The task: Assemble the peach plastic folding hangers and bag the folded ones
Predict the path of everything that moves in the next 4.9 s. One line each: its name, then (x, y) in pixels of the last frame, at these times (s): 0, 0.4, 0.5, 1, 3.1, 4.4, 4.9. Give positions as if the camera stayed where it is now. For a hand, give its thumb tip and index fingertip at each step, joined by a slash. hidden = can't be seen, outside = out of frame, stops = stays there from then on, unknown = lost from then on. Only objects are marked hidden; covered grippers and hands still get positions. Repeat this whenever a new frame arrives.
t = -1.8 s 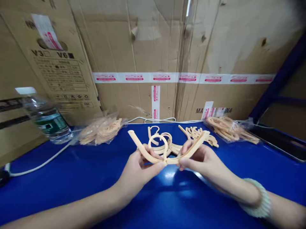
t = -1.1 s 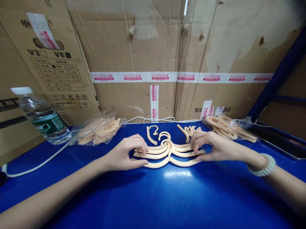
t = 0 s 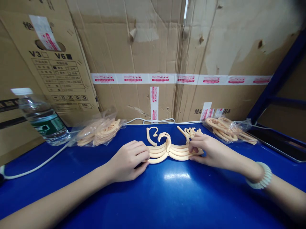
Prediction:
peach hanger arm: (149, 138) (149, 138) (149, 138) (149, 138) (149, 138) (136, 130) (155, 147)
peach hanger hook: (155, 130) (155, 130) (155, 130) (155, 130) (155, 130) (186, 131) (172, 149)
left hand: (148, 159)/(146, 164) (146, 156)/(150, 153) (147, 155)/(153, 150) (146, 155)/(152, 154) (140, 140)/(149, 135) (137, 138)/(140, 142) (160, 159)/(155, 155)
right hand: (191, 156)/(195, 155) (192, 158)/(188, 150) (192, 159)/(185, 149) (188, 154)/(182, 150) unknown

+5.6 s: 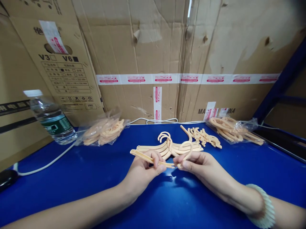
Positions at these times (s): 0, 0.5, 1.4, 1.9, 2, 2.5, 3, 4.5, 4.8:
peach hanger arm: (150, 160) (151, 170) (153, 166) (155, 154) (154, 154) (153, 153) (151, 152) (154, 157) (146, 150)
peach hanger hook: (186, 151) (182, 149) (184, 158) (175, 151) (171, 148) (170, 145) (167, 145) (171, 153) (165, 142)
peach hanger arm: (187, 133) (187, 133) (187, 133) (187, 133) (187, 133) (187, 131) (178, 138) (185, 151) (191, 152)
left hand: (167, 166)/(155, 169) (172, 172)/(160, 183) (175, 174)/(163, 178) (175, 172)/(164, 159) (174, 170)/(163, 157) (172, 167)/(161, 157) (173, 167)/(160, 157) (174, 175)/(164, 165) (166, 161)/(157, 155)
right hand: (180, 165)/(180, 165) (178, 165)/(176, 166) (173, 171)/(178, 171) (178, 156)/(173, 155) (185, 142)/(180, 142) (190, 136)/(186, 140) (191, 138)/(184, 139) (173, 173)/(177, 171) (183, 161)/(187, 156)

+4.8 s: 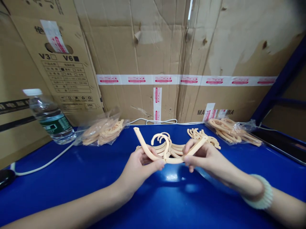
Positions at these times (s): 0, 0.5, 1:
peach hanger arm: (146, 150) (161, 171) (159, 162)
peach hanger hook: (165, 142) (175, 151) (173, 147)
peach hanger arm: (191, 152) (197, 174) (185, 164)
left hand: (166, 161)/(157, 155) (151, 151)/(150, 152) (166, 178)/(166, 162)
right hand: (183, 161)/(186, 156) (196, 171)/(196, 163) (185, 160)/(180, 149)

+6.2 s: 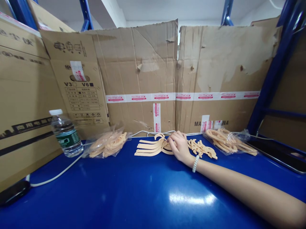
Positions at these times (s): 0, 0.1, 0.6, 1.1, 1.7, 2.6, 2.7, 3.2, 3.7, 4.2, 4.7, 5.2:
peach hanger hook: hidden hidden hidden hidden (162, 142) (161, 136) (161, 135) (160, 137) (161, 144) (162, 144) (161, 138) (160, 138)
peach hanger arm: (168, 153) (168, 153) (168, 153) (168, 153) (174, 152) (174, 153) (173, 153) (173, 153) (173, 155) (174, 155) (174, 155) (174, 152)
peach hanger end extension: hidden hidden hidden hidden (191, 142) (189, 143) (190, 137) (200, 146) (197, 148) (197, 147) (199, 147) (204, 145)
right hand: (170, 138)/(169, 144) (170, 138)/(169, 144) (170, 138)/(169, 145) (186, 139)/(182, 139) (191, 148)/(190, 150) (197, 143)/(196, 144) (194, 146)/(194, 145) (190, 151)/(191, 154) (189, 155)/(193, 157) (190, 153)/(196, 158) (190, 153)/(196, 158) (199, 142)/(199, 145)

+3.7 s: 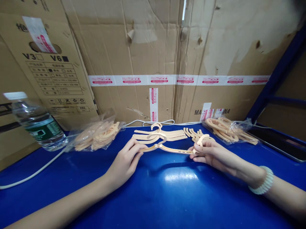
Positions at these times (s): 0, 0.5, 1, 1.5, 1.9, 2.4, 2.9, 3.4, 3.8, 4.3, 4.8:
peach hanger arm: (148, 149) (148, 150) (148, 151) (145, 152) (142, 162) (143, 160) (143, 153) stops
peach hanger hook: (159, 135) (160, 136) (159, 129) (157, 129) (160, 146) (161, 144) (160, 138) stops
peach hanger arm: (176, 151) (177, 151) (177, 151) (177, 147) (176, 164) (177, 163) (174, 153) stops
peach hanger end extension: (201, 140) (202, 139) (204, 139) (210, 137) (209, 163) (206, 164) (201, 153) (204, 153) (203, 152) (200, 150) (198, 151)
left hand: (140, 151)/(149, 150) (141, 152)/(150, 150) (142, 153)/(150, 151) (140, 154)/(144, 155) (136, 164)/(142, 164) (133, 160)/(134, 165) (135, 154)/(137, 159) (132, 153)/(131, 155) (131, 151)/(129, 155) (130, 151)/(130, 151) (128, 146)/(130, 148)
right hand: (192, 148)/(196, 150) (193, 146)/(199, 151) (194, 146)/(199, 151) (204, 133)/(202, 136) (201, 138)/(206, 147) (194, 165)/(198, 165) (191, 154)/(193, 155) (204, 139)/(206, 141) (206, 151)/(210, 153) (202, 146)/(206, 147) (196, 140)/(196, 141)

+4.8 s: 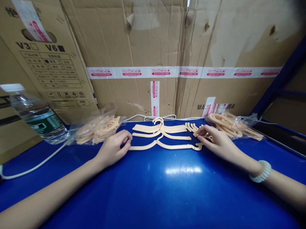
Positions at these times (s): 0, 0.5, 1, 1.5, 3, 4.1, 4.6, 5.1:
peach folding hanger: (162, 132) (162, 132) (162, 132) (160, 128) (162, 141) (160, 134) (158, 135) (158, 137)
peach hanger end extension: hidden hidden hidden hidden hidden (210, 121) (193, 121) (212, 132)
left hand: (128, 140)/(130, 142) (128, 140)/(131, 142) (139, 155)/(143, 158) (137, 145)/(143, 140) (144, 152)/(147, 152) (144, 150)/(145, 152) stops
right hand: (198, 135)/(198, 136) (196, 142)/(190, 139) (193, 149)/(185, 146) (198, 146)/(187, 135) (199, 136)/(192, 134) (208, 126)/(205, 125) (205, 130)/(202, 129) (199, 138)/(199, 139)

